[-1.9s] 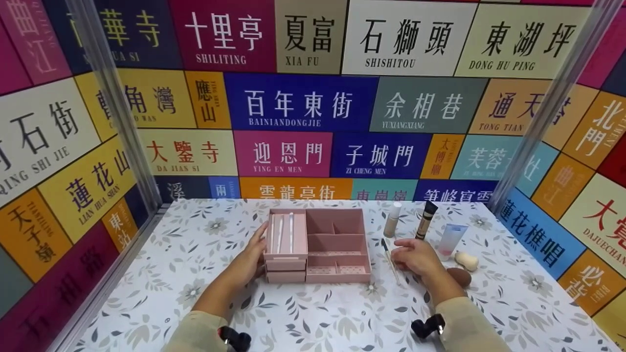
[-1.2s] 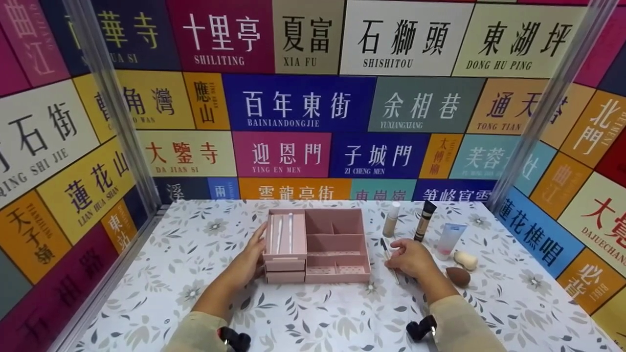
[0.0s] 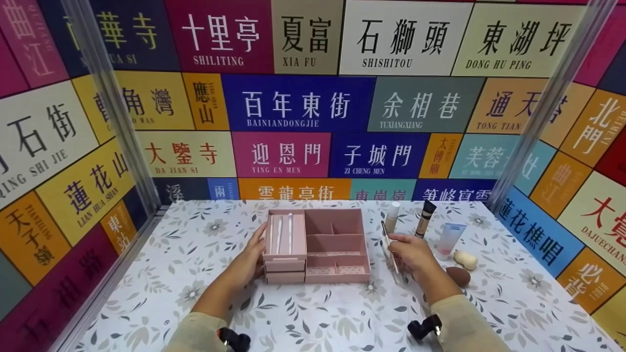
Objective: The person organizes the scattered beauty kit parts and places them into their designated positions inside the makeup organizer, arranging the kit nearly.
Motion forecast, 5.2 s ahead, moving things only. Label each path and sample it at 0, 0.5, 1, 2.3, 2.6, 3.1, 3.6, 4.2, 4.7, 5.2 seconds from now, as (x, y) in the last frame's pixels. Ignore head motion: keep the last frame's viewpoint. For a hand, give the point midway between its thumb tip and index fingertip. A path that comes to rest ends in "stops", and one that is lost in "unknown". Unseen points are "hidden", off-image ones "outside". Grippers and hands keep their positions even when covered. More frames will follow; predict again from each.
slim makeup brush with dark tip: (390, 247) (387, 242) (374, 238) (313, 234) (307, 228) (303, 229) (302, 228) (294, 235) stops
right hand: (394, 236) (390, 231) (380, 226) (319, 222) (313, 217) (309, 216) (308, 216) (309, 215) (326, 217) (355, 225)

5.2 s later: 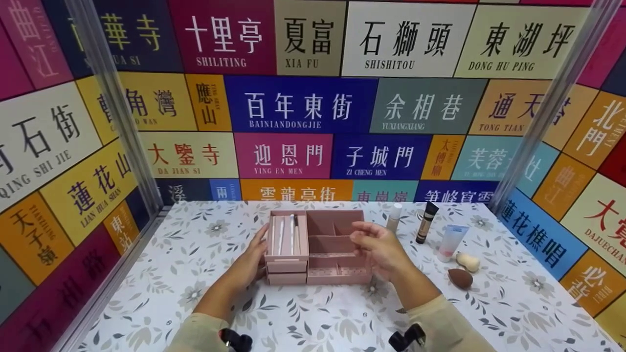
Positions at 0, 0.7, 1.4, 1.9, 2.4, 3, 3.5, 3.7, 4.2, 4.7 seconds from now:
brown teardrop makeup sponge: (461, 278) (461, 278) (461, 278) (461, 278) (460, 278) (459, 278) (446, 265) (437, 262) (408, 263) (388, 264)
right hand: (357, 226) (399, 235) (452, 240) (470, 249) (471, 259) (464, 267) (451, 256) (443, 252) (418, 253) (397, 254)

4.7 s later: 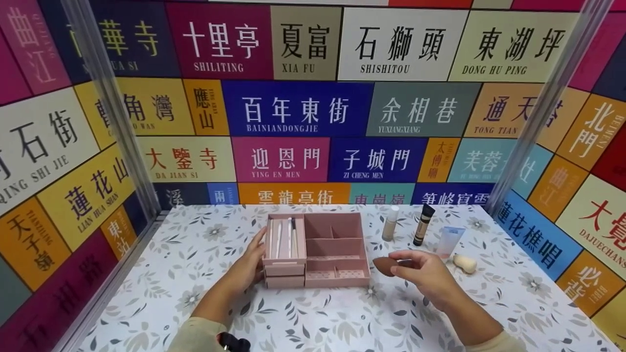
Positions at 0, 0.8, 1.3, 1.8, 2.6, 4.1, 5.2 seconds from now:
brown teardrop makeup sponge: (385, 266) (333, 254) (325, 255) (322, 264) (320, 272) stops
right hand: (395, 256) (344, 247) (336, 247) (332, 258) (330, 265) (387, 234) (457, 233)

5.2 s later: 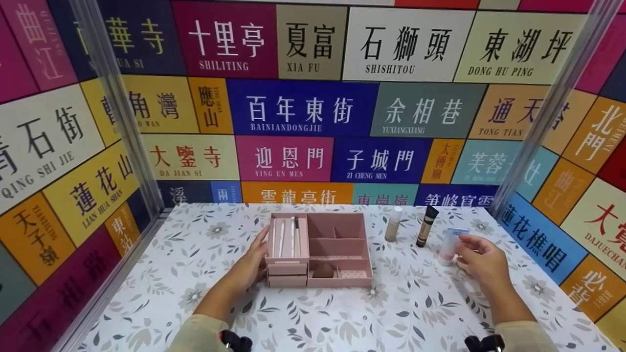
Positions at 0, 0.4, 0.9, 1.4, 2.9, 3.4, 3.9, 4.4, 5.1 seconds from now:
cream gourd-shaped makeup sponge: (468, 265) (468, 265) (468, 265) (468, 266) (483, 239) (462, 229) (428, 231) (392, 241) (362, 241)
right hand: (460, 235) (478, 238) (483, 248) (478, 253) (493, 226) (473, 219) (438, 224) (404, 234) (374, 235)

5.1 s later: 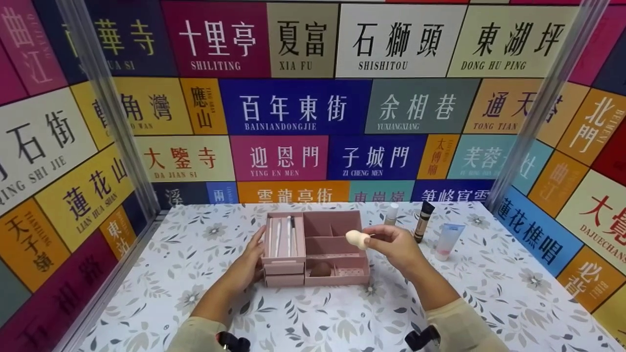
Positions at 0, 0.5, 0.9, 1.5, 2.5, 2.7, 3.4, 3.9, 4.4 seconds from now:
cream gourd-shaped makeup sponge: (358, 239) (355, 251) (354, 255) (349, 264) (354, 270) stops
right hand: (370, 232) (365, 243) (364, 247) (358, 256) (358, 254) (363, 249) (386, 227) (435, 207) (458, 204)

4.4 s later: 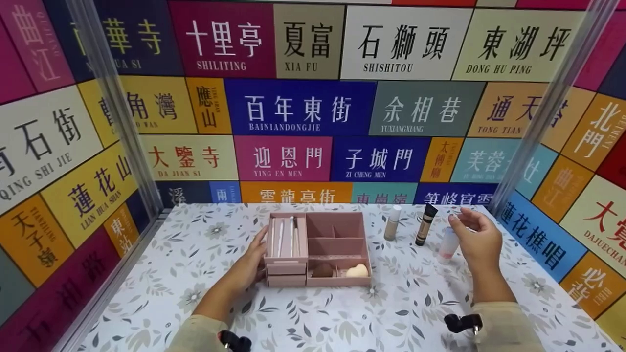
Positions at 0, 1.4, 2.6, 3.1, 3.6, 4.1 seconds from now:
light blue and pink cosmetic tube: (449, 243) (445, 242) (393, 236) (362, 227) (325, 216) (316, 225)
right hand: (461, 207) (457, 224) (404, 218) (376, 208) (338, 200) (326, 213)

